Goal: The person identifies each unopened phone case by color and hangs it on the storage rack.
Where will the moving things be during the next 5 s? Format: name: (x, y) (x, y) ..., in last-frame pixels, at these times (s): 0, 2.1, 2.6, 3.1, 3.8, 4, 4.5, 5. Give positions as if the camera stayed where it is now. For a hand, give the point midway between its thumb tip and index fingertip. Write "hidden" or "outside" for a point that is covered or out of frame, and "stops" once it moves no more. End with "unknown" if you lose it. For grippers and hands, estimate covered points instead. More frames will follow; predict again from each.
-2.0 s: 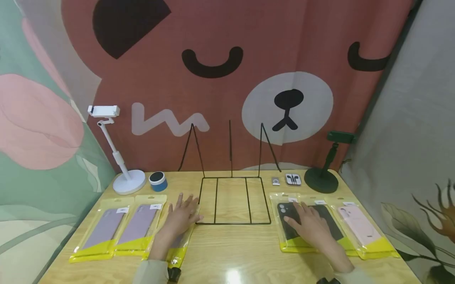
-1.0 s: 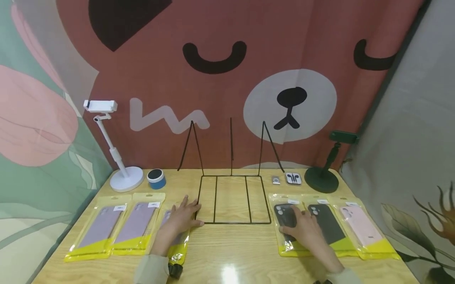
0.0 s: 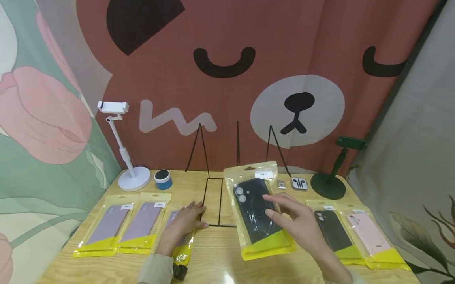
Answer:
black phone case in yellow pouch: (257, 210) (237, 148) stops
black phone case in yellow pouch: (333, 230) hidden (325, 229) (323, 227) (325, 230) (322, 230) (278, 220) (246, 201)

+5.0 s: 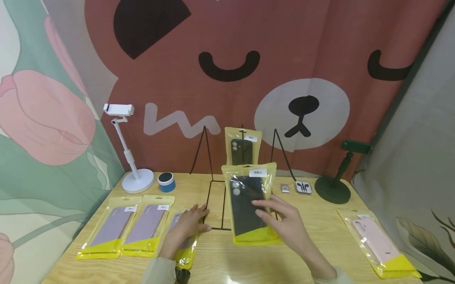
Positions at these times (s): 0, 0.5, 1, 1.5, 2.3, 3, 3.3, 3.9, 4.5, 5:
black phone case in yellow pouch: (250, 204) (245, 198) (242, 176) (242, 165) stops
pink phone case in yellow pouch: (376, 241) (376, 241) (376, 241) (376, 241) (372, 239) (374, 242) (368, 241) (335, 215) (314, 224) (305, 232)
right hand: (258, 209) (252, 201) (247, 178) (254, 173) (377, 246) (380, 250) (373, 239) (350, 221) (331, 231) (321, 241)

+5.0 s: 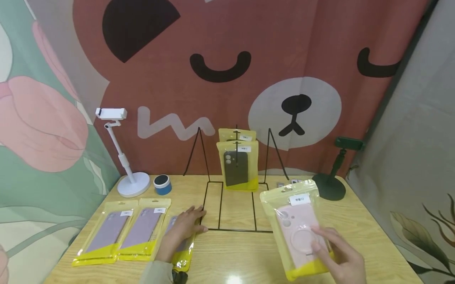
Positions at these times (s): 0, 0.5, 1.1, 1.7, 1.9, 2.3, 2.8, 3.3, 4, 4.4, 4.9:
pink phone case in yellow pouch: (299, 230) (299, 225) (288, 201) (273, 165) (273, 160) stops
right hand: (316, 239) (316, 234) (302, 207) (286, 174) (286, 173) (299, 192) (274, 221) stops

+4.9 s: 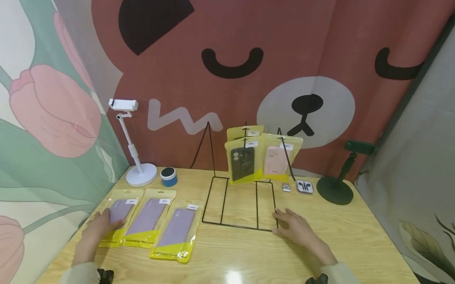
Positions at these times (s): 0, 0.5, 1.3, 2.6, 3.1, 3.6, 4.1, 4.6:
purple phone case in yellow pouch: (111, 216) (107, 214) (166, 204) (195, 187) (203, 163) (207, 155) stops

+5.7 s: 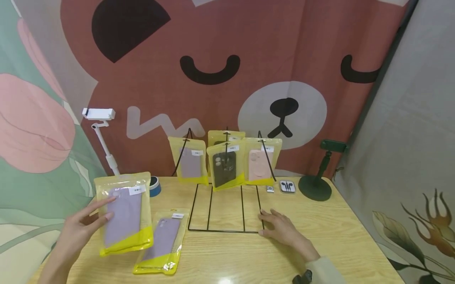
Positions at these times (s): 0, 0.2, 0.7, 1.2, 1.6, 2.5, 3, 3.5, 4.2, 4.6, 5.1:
purple phone case in yellow pouch: (124, 215) (131, 220) (160, 215) (169, 211) (174, 199) (188, 169) stops
purple phone case in yellow pouch: (163, 240) (163, 240) (163, 240) (163, 240) (163, 240) (163, 240) (164, 241) (166, 239) (161, 236) (155, 232) (163, 233)
left hand: (114, 207) (121, 213) (150, 208) (159, 201) (165, 189) (170, 178) (170, 229) (170, 232) (162, 223) (153, 217) (153, 224)

